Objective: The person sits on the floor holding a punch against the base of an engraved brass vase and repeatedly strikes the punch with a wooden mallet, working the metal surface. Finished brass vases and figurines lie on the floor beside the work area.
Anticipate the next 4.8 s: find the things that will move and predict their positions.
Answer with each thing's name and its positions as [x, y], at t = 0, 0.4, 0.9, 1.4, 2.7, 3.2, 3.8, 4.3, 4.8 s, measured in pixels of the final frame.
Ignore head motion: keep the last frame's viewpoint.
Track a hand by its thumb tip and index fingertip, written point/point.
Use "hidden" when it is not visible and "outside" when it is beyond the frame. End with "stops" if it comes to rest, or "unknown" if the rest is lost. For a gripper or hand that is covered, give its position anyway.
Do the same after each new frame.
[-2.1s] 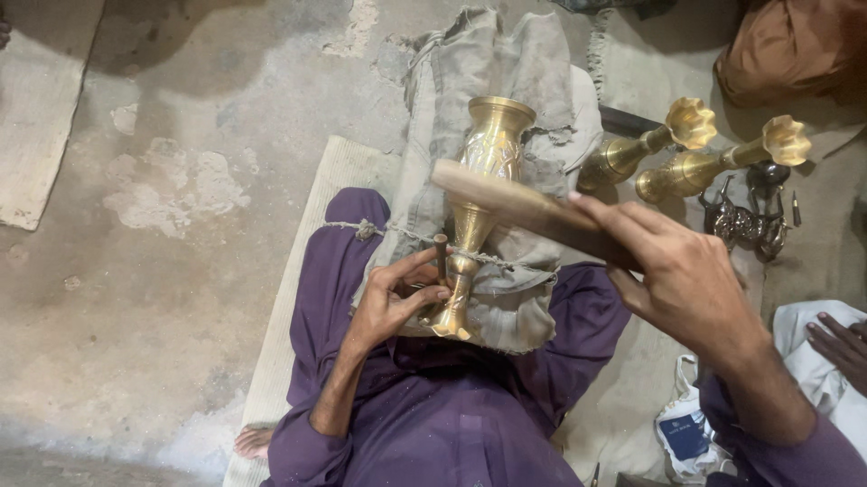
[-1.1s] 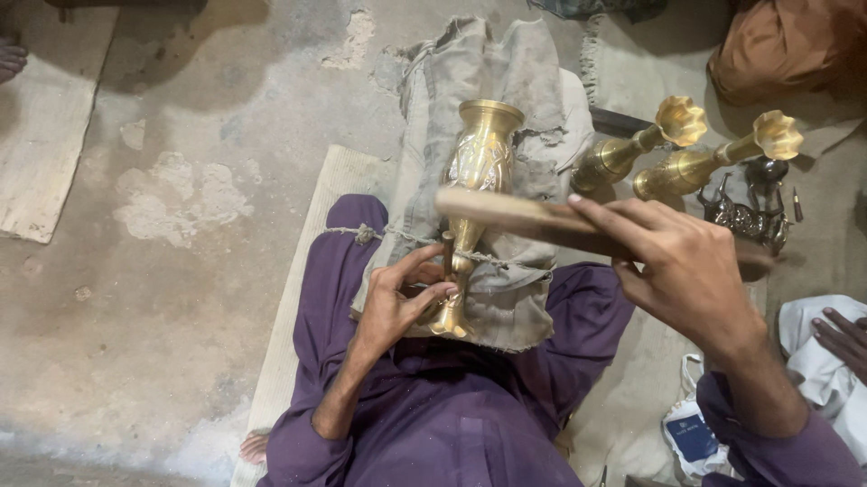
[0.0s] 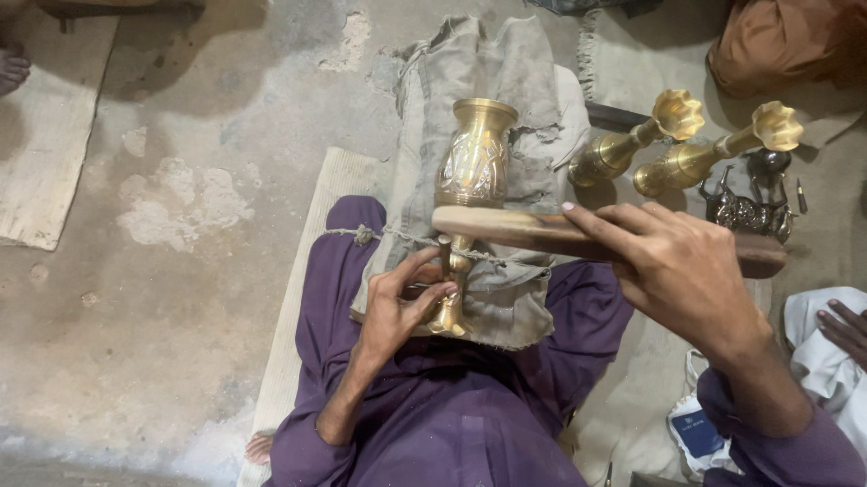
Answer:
long wooden mallet: [607, 238] [609, 238] [625, 305] [611, 244] [593, 249] [593, 247] [597, 242] [599, 239] [606, 245]
small metal punch: [444, 262] [434, 264] [325, 272] [280, 265] [468, 253] [466, 250] stops
left hand: [451, 288]/[438, 248] [438, 279]/[429, 245] [351, 280]/[325, 254] [304, 260]/[274, 238] [463, 276]/[465, 233] [461, 275]/[465, 231] [460, 275]/[462, 230] stops
right hand: [612, 258]/[573, 210] [619, 260]/[580, 211] [517, 318]/[532, 312] [574, 305]/[599, 286] [591, 285]/[609, 231] [598, 282]/[594, 221] [614, 280]/[604, 223] [617, 279]/[607, 223] [619, 273]/[608, 221]

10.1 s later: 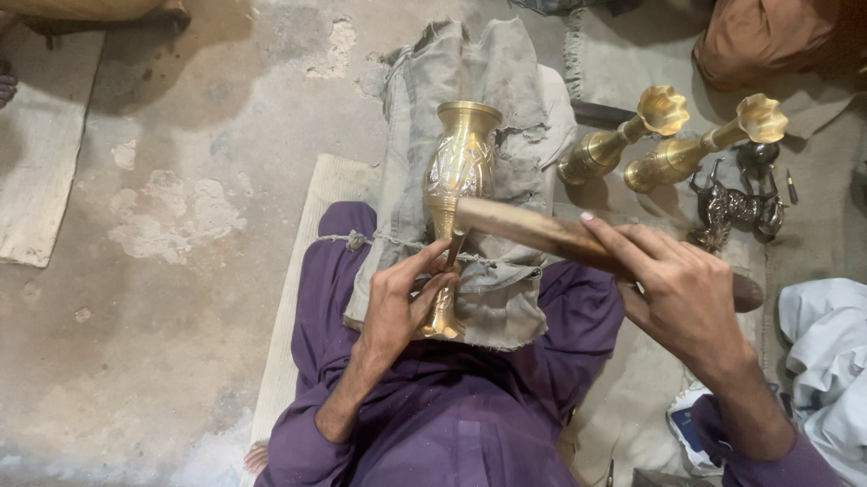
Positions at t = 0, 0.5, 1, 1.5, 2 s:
long wooden mallet: [606, 249] [593, 233] [590, 225] [607, 247] [591, 226]

